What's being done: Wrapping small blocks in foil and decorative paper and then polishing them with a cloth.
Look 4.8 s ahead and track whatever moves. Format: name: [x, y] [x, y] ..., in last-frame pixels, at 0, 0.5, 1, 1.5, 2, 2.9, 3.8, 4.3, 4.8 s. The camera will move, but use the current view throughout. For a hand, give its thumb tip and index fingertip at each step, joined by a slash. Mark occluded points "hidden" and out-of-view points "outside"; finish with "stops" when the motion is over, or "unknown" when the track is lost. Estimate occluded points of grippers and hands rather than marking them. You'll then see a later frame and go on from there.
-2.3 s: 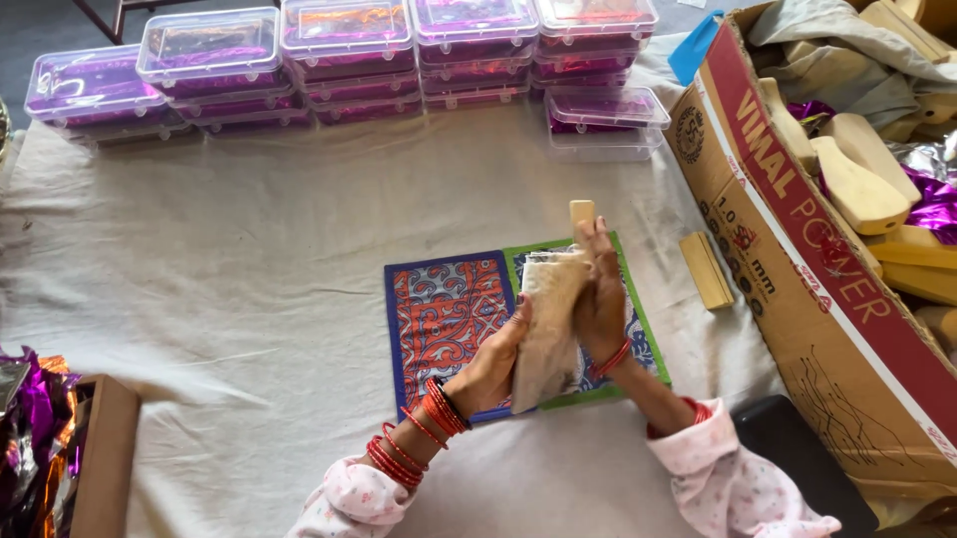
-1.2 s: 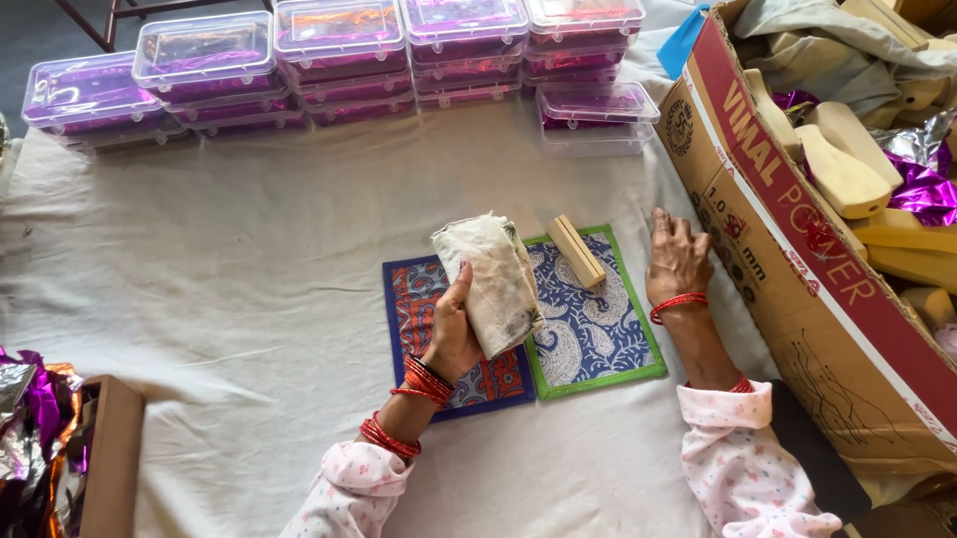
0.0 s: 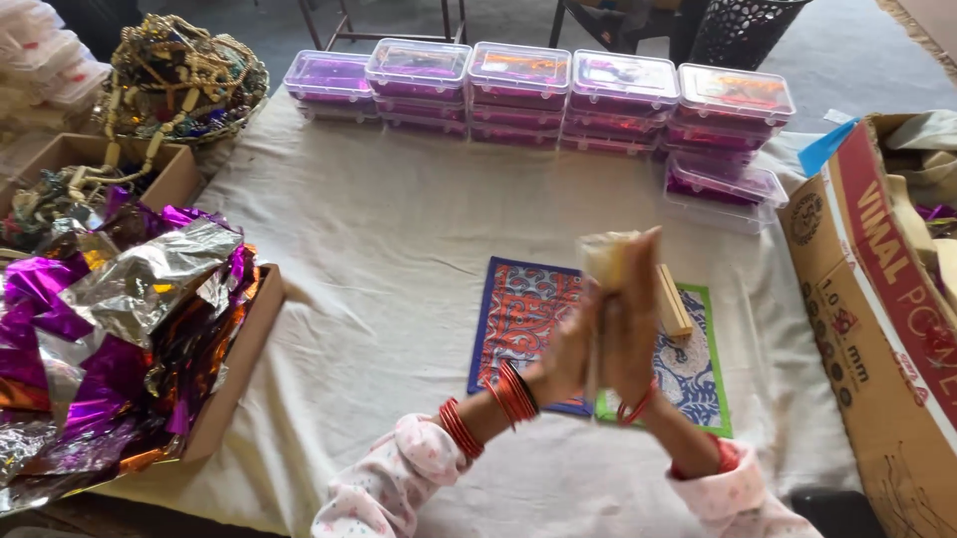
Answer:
folded off-white polishing cloth: [601, 291] [618, 309] [594, 316] [597, 279] [593, 299] [576, 320] [616, 270] [603, 267] [617, 304]
pale rectangular wooden block: [628, 284] [652, 275] [619, 293] [586, 300] [569, 317] [609, 278] [610, 310] [600, 303] [647, 299]
left hand: [582, 282]/[629, 288] [599, 282]/[647, 288] [585, 291]/[626, 296] [569, 274]/[615, 283] [563, 279]/[608, 290] [570, 289]/[609, 291] [595, 270]/[634, 272] [586, 263]/[628, 266] [607, 285]/[642, 282]
right hand: [615, 297]/[634, 247] [641, 294]/[666, 247] [608, 308]/[629, 266] [584, 326]/[592, 281] [568, 344]/[568, 293] [604, 292]/[625, 253] [617, 319]/[647, 279] [612, 306]/[637, 268] [638, 307]/[666, 270]

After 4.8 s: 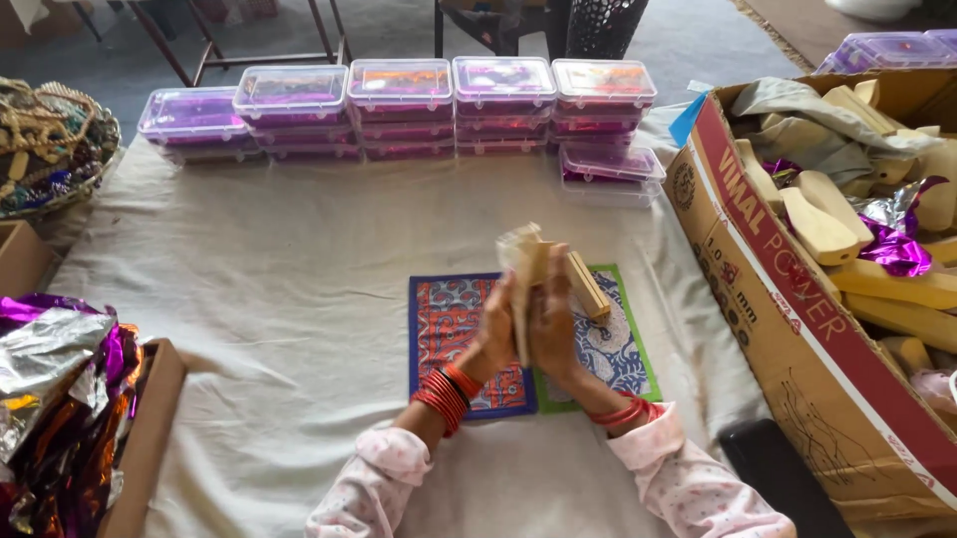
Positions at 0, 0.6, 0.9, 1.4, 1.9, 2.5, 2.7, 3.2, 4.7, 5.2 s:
folded off-white polishing cloth: [520, 287] [525, 296] [494, 261] [521, 276] [542, 299] [542, 300] [490, 259] [506, 258] [491, 260] [508, 256]
pale rectangular wooden block: [541, 276] [590, 244] [497, 303] [537, 279] [573, 254] [573, 259] [488, 308] [519, 288] [500, 299] [526, 274]
left hand: [507, 271]/[540, 262] [499, 270]/[537, 261] [470, 263]/[511, 250] [510, 274]/[543, 263] [526, 282]/[560, 275] [529, 284]/[566, 286] [464, 251]/[511, 247] [488, 262]/[527, 255] [465, 258]/[510, 250] [496, 263]/[525, 251]
right hand: [537, 286]/[555, 246] [578, 255]/[609, 214] [499, 320]/[494, 280] [540, 291]/[554, 249] [561, 274]/[585, 229] [561, 278]/[583, 234] [503, 327]/[512, 279] [520, 311]/[531, 266] [505, 331]/[505, 287] [526, 316]/[538, 268]

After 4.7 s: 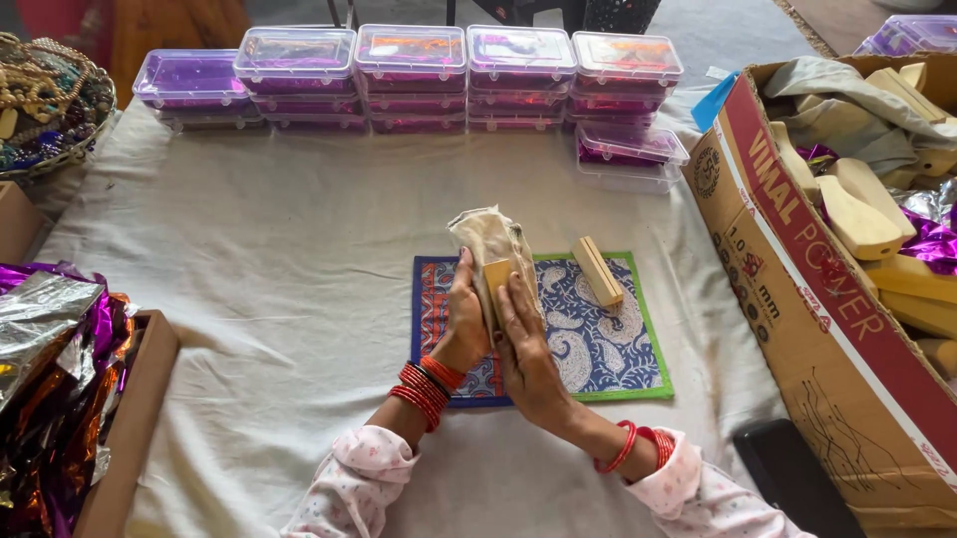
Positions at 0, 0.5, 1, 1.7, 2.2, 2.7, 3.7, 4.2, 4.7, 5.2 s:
folded off-white polishing cloth: [492, 254] [510, 250] [538, 293] [497, 244] [522, 283] [537, 299] [507, 272] [488, 252] [489, 247] [518, 287]
pale rectangular wooden block: [501, 296] [529, 271] [563, 249] [510, 282] [548, 261] [567, 246] [525, 269] [488, 295] [501, 290] [547, 263]
left hand: [465, 251]/[512, 244] [497, 258]/[528, 245] [528, 281]/[558, 268] [477, 251]/[517, 245] [510, 267]/[544, 265] [525, 280]/[556, 271] [493, 261]/[531, 257] [461, 247]/[502, 240] [470, 248]/[511, 245] [506, 265]/[539, 261]
right hand: [505, 329]/[507, 284] [528, 315]/[542, 265] [550, 291]/[578, 244] [517, 323]/[525, 274] [544, 298]/[562, 252] [557, 280]/[572, 237] [525, 314]/[540, 260] [502, 332]/[507, 280] [509, 328]/[518, 279] [541, 300]/[559, 253]

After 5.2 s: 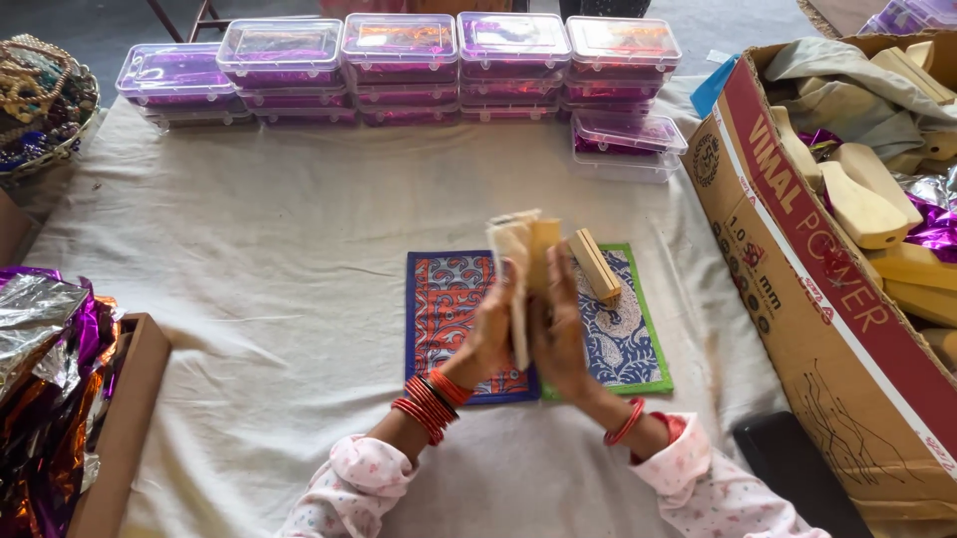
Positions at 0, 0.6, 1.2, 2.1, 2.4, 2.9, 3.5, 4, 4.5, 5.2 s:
folded off-white polishing cloth: [514, 284] [532, 295] [505, 269] [504, 266] [502, 270] [481, 256] [482, 254] [511, 292] [497, 268] [530, 300]
pale rectangular wooden block: [543, 260] [587, 242] [520, 272] [518, 276] [520, 273] [486, 303] [485, 302] [591, 234] [520, 261] [559, 242]
left hand: [501, 262]/[536, 256] [502, 266]/[549, 269] [493, 268]/[536, 263] [484, 262]/[524, 258] [483, 261]/[527, 258] [450, 248]/[497, 241] [452, 247]/[495, 240] [477, 260]/[525, 257] [484, 265]/[527, 251] [509, 279]/[550, 268]
right hand: [538, 297]/[556, 249] [576, 264]/[604, 217] [528, 305]/[542, 255] [527, 314]/[546, 264] [522, 311]/[539, 258] [500, 337]/[508, 283] [501, 334]/[509, 282] [576, 263]/[602, 219] [523, 306]/[530, 259] [554, 282]/[563, 235]

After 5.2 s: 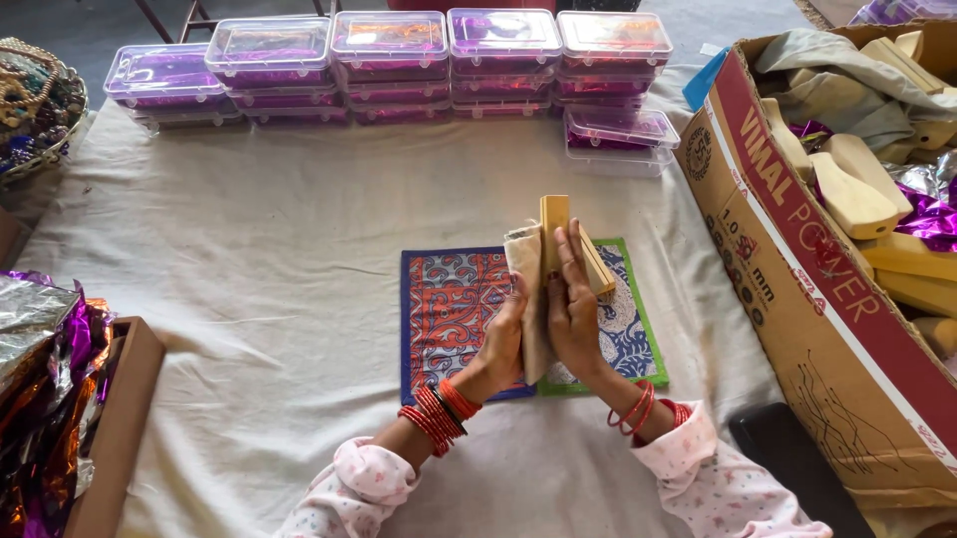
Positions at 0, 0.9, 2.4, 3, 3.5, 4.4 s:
folded off-white polishing cloth: [528, 296] [465, 248] [533, 304] [523, 292] [467, 243] [501, 278]
pale rectangular wooden block: [555, 238] [476, 295] [559, 247] [547, 239] [489, 282] [523, 255]
left hand: [506, 275]/[547, 263] [434, 240]/[487, 232] [514, 281]/[551, 270] [503, 270]/[542, 254] [437, 242]/[486, 234] [484, 262]/[524, 256]
right hand: [551, 277]/[559, 230] [494, 338]/[489, 288] [555, 282]/[577, 232] [541, 283]/[559, 236] [499, 326]/[500, 277] [521, 297]/[524, 257]

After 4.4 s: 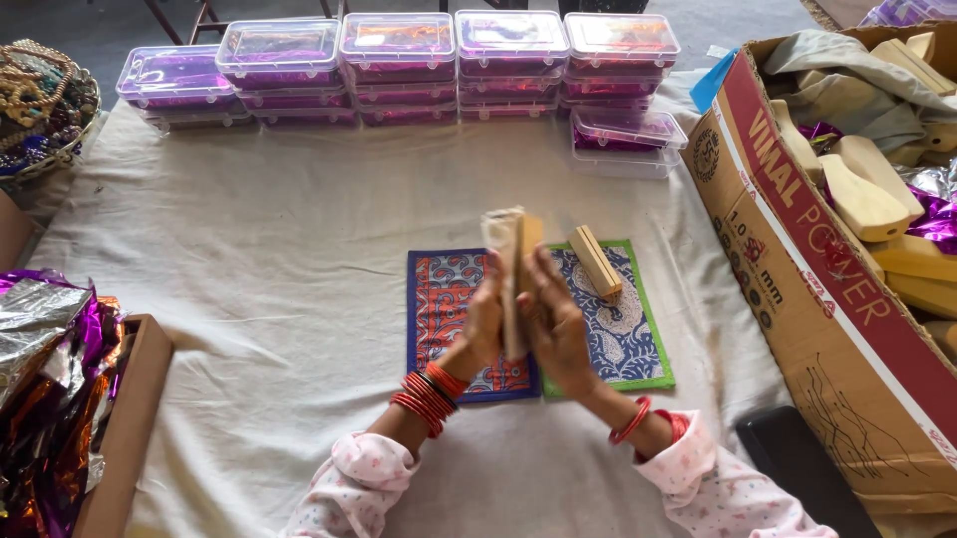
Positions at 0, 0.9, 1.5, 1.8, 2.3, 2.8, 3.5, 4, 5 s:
folded off-white polishing cloth: [505, 278] [490, 257] [495, 263] [501, 274] [525, 296] [499, 272] [513, 288] [495, 250] [540, 301]
pale rectangular wooden block: [528, 256] [512, 264] [513, 262] [525, 259] [556, 245] [523, 265] [539, 257] [505, 278] [575, 239]
left hand: [489, 262]/[529, 257] [459, 246]/[507, 239] [470, 249]/[512, 241] [487, 258]/[531, 251] [505, 270]/[542, 260] [474, 256]/[518, 246] [484, 263]/[529, 255] [473, 255]/[520, 246] [510, 274]/[557, 269]
right hand: [525, 298]/[529, 258] [518, 315]/[524, 262] [519, 309]/[524, 259] [528, 303]/[538, 255] [549, 280]/[561, 236] [524, 303]/[542, 252] [537, 294]/[557, 243] [512, 319]/[511, 275] [564, 277]/[583, 230]

